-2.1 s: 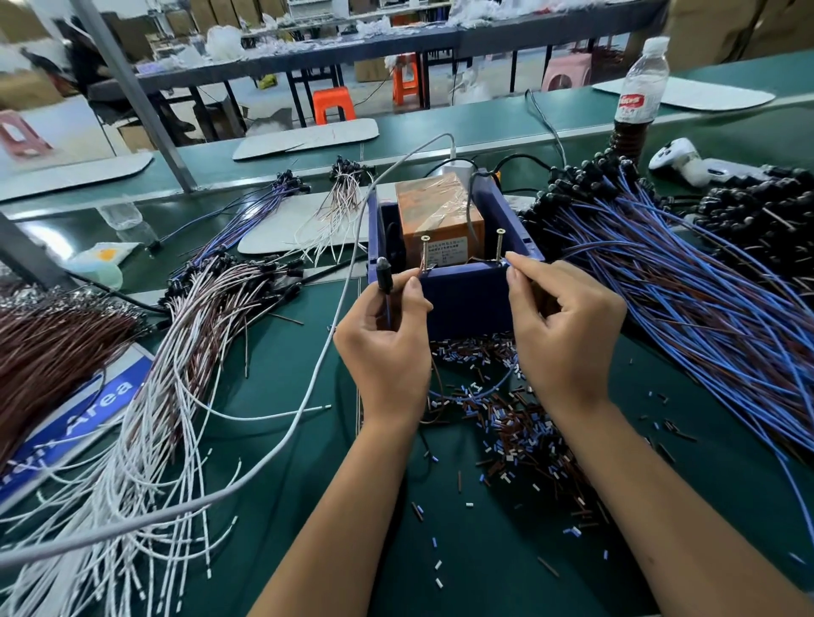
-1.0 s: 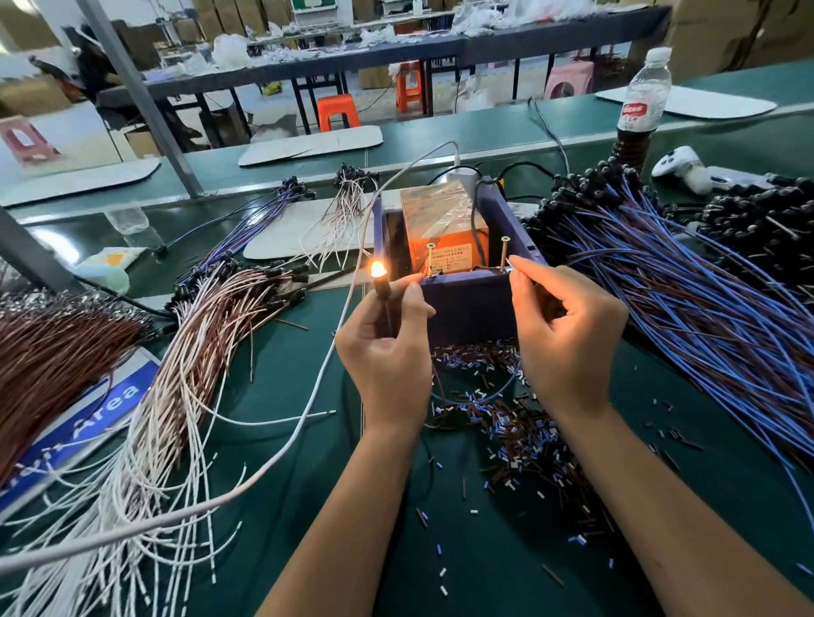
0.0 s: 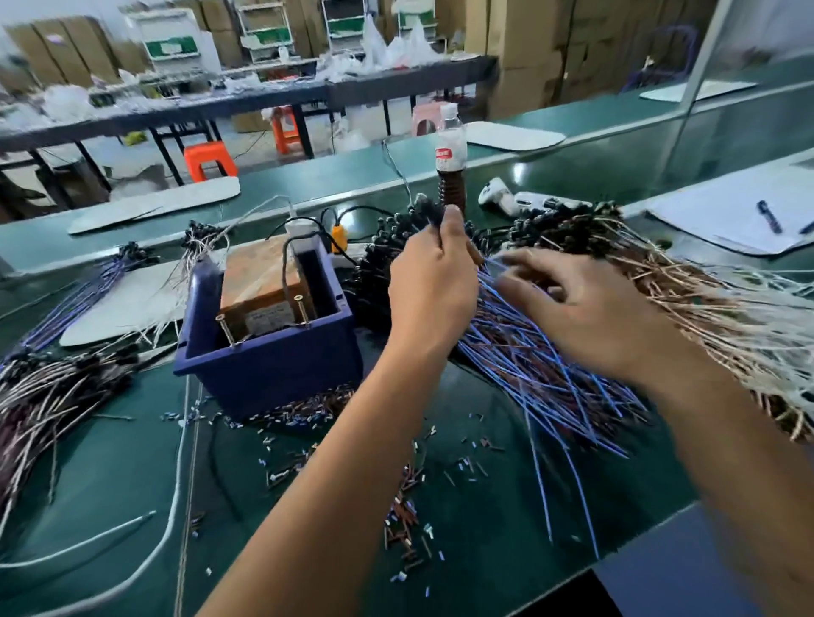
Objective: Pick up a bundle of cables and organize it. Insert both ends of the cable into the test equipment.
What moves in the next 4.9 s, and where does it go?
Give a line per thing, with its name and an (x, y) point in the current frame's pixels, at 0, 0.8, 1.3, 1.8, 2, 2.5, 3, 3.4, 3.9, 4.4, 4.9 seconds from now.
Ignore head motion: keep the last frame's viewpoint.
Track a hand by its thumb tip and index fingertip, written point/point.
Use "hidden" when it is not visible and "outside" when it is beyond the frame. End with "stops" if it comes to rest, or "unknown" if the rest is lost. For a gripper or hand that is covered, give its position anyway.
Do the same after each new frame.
blue and brown cable with black indicator lamp: (481, 265) (463, 246) hidden hidden hidden hidden hidden hidden hidden hidden hidden
bundle of blue and brown cables: (502, 324) (502, 324) (468, 309) (466, 313) (472, 317) (476, 317) (481, 319) (360, 308) stops
loose bundle of white and brown cables: (45, 407) (45, 407) (45, 407) (45, 407) (45, 407) (45, 407) (45, 407) (45, 407) outside outside outside
left hand: (446, 202)/(477, 262) (434, 241)/(433, 233) (419, 294)/(424, 296) (421, 286)/(420, 291) (420, 291)/(419, 291) (463, 304)/(463, 302) (443, 313)/(445, 318) (161, 547)/(154, 582) outside (40, 409)/(11, 433) (44, 411)/(12, 426)
right hand: (490, 279)/(489, 265) (481, 275)/(509, 271) (432, 301)/(485, 283) (413, 304)/(473, 283) (474, 235)/(496, 269) (505, 302)/(510, 310) (492, 254)/(480, 256) (157, 432)/(139, 441) outside outside outside/(1, 484)

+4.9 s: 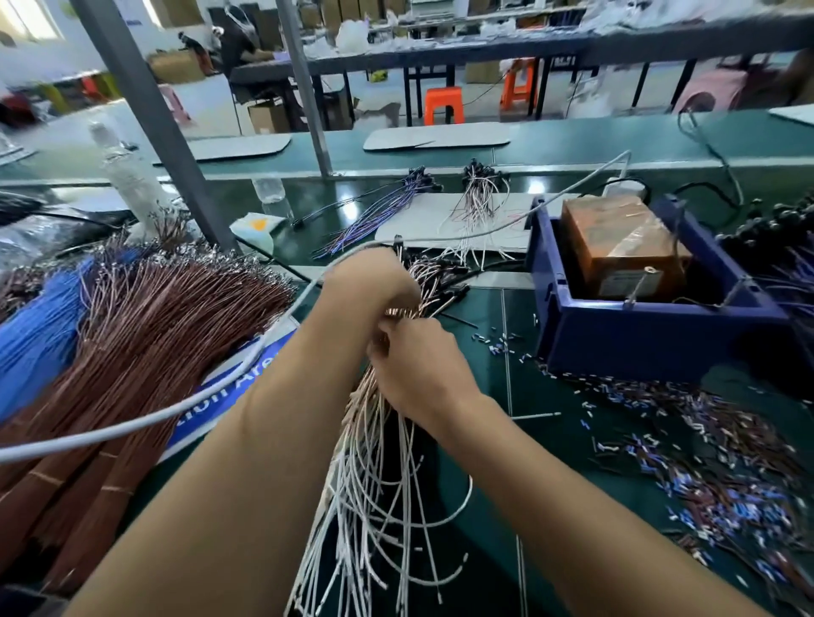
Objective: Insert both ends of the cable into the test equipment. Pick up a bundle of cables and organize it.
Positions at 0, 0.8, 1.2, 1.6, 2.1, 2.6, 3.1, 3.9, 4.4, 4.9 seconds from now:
white and brown cable with black indicator lamp: hidden hidden hidden hidden (444, 305) (556, 223) (766, 360) (680, 397) (662, 361) (677, 471)
loose bundle of white and brown cables: (371, 394) (400, 388) (402, 384) (403, 385) (402, 385) (417, 390) stops
left hand: (407, 295)/(391, 299) (421, 284)/(421, 270) (414, 279)/(415, 271) (428, 278)/(430, 274) (450, 270)/(466, 272) (500, 54)/(526, 50) (756, 362)/(719, 375) (671, 390)/(664, 419) (642, 351)/(656, 377) (680, 360)/(681, 358)
right hand: (375, 336)/(377, 341) (416, 341)/(426, 343) (446, 335)/(450, 343) (455, 325)/(451, 336) (452, 301)/(434, 310) (577, 272)/(533, 296) (722, 367)/(737, 405) (805, 359)/(797, 369) (775, 379)/(782, 389) (759, 394)/(764, 401)

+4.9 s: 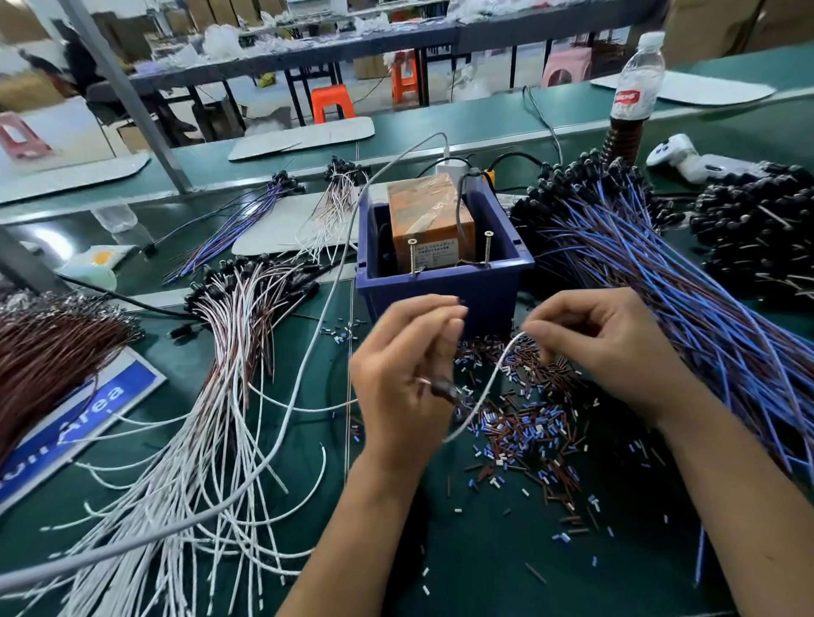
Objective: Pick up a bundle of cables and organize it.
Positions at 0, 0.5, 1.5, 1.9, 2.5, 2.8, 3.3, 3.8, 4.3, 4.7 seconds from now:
white and brown cable with black indicator lamp: (464, 413) (472, 395) (454, 398) (443, 397) (439, 411) (442, 412) (443, 413) (441, 413) outside outside
left hand: (445, 316)/(452, 314) (481, 336)/(489, 347) (457, 326)/(475, 344) (458, 319)/(479, 340) (394, 301)/(426, 292) (397, 291)/(400, 294) (400, 284)/(411, 292) (385, 281)/(394, 288) outside outside
right hand: (524, 331)/(526, 336) (518, 310)/(525, 314) (541, 287)/(543, 309) (486, 318)/(471, 312) (512, 261)/(506, 279) (508, 260)/(504, 289) (503, 259)/(502, 285) (521, 260)/(524, 289) outside outside

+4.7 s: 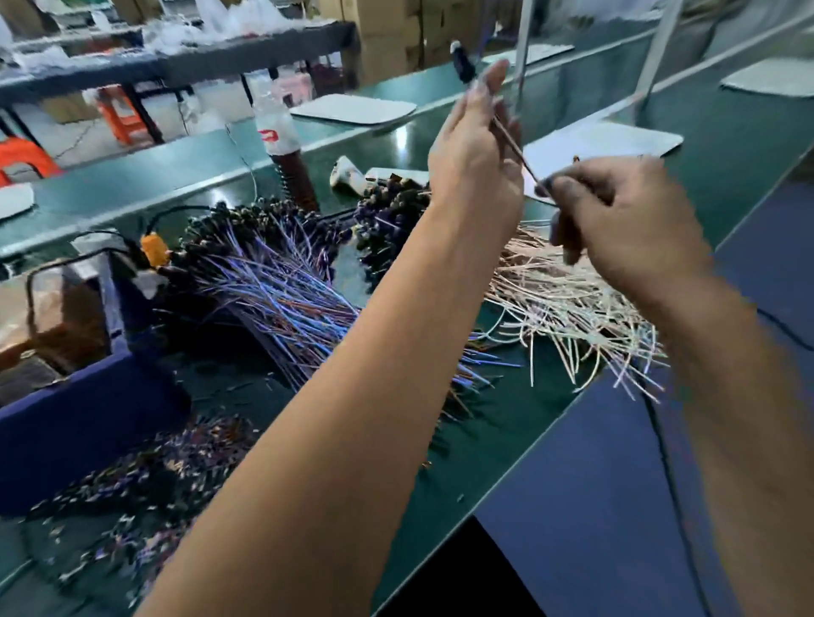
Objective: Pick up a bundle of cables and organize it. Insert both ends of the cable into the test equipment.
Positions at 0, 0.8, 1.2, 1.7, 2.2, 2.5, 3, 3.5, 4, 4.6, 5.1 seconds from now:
white and brown cable with black indicator lamp: (521, 159) (459, 187) hidden hidden hidden hidden hidden hidden hidden hidden hidden
thick bundle of white and brown cables: (528, 274) (490, 253) (475, 253) (457, 247) (180, 314) stops
left hand: (491, 100)/(509, 93) (410, 231)/(426, 229) (399, 225)/(408, 215) (382, 230)/(387, 227) (29, 509)/(44, 530) outside outside outside outside outside outside
right hand: (555, 176)/(544, 211) (454, 188)/(493, 185) (417, 214)/(456, 219) (433, 227)/(432, 168) (83, 474)/(88, 438) outside outside outside outside outside outside

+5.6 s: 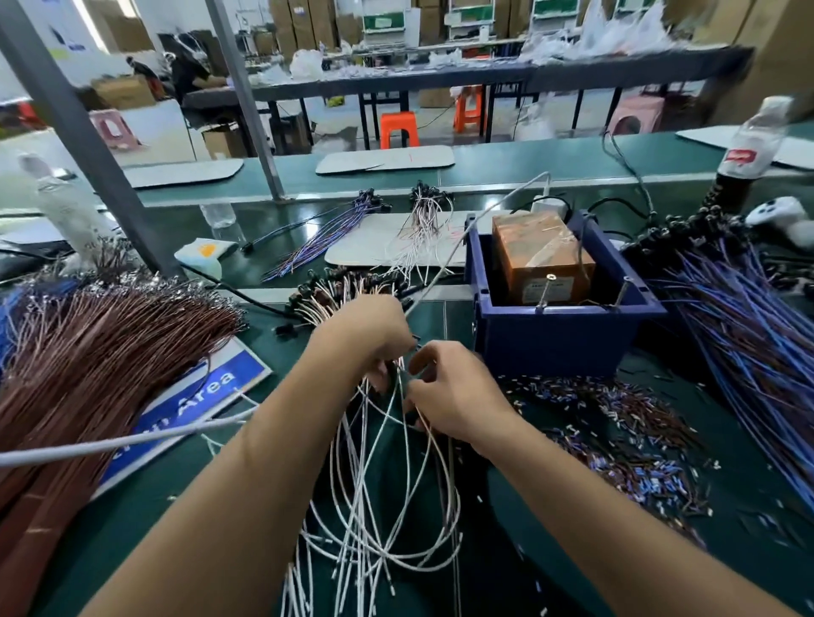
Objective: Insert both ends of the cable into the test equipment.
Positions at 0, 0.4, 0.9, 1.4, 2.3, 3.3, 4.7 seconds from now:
white and brown cable with black indicator lamp: hidden hidden (370, 328) (452, 205) (601, 393) (611, 367) (613, 404)
left hand: (405, 341)/(390, 355) (384, 348)/(388, 345) (362, 297)/(362, 297) (347, 57)/(378, 46) (589, 398)/(593, 397) (579, 366)/(592, 388) (605, 350)/(623, 370)
right hand: (416, 382)/(409, 377) (410, 388)/(407, 388) (372, 347)/(371, 343) (523, 256)/(490, 269) (604, 393)/(616, 407) (759, 339)/(749, 308) (646, 351)/(623, 352)

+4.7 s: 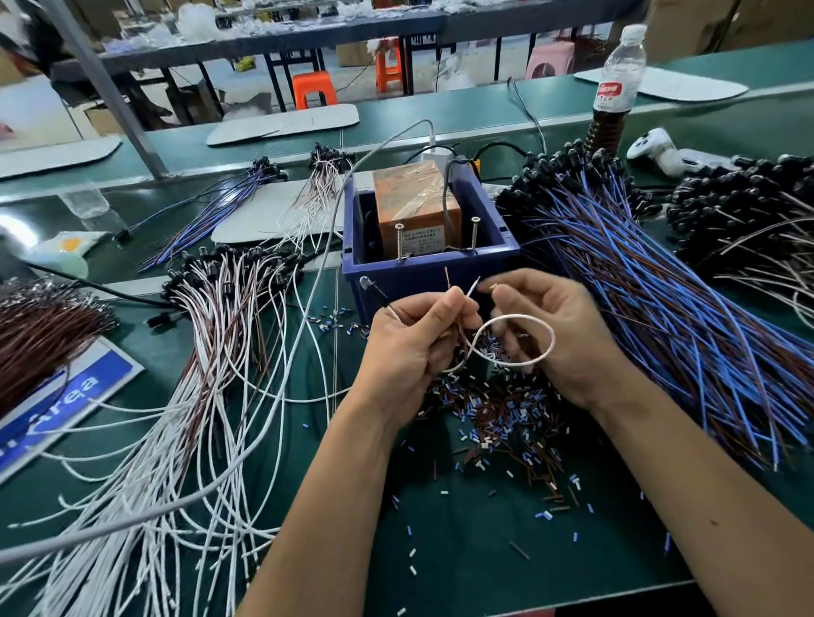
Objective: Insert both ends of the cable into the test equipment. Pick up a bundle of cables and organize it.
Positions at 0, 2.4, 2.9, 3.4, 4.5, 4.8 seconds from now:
white and brown cable with black indicator lamp: (473, 346) outside outside outside hidden hidden
left hand: (459, 294)/(477, 311) outside outside outside (603, 294)/(627, 326) (334, 402)/(338, 431)
right hand: (497, 290)/(484, 293) outside outside outside (607, 216)/(622, 255) (358, 349)/(386, 367)

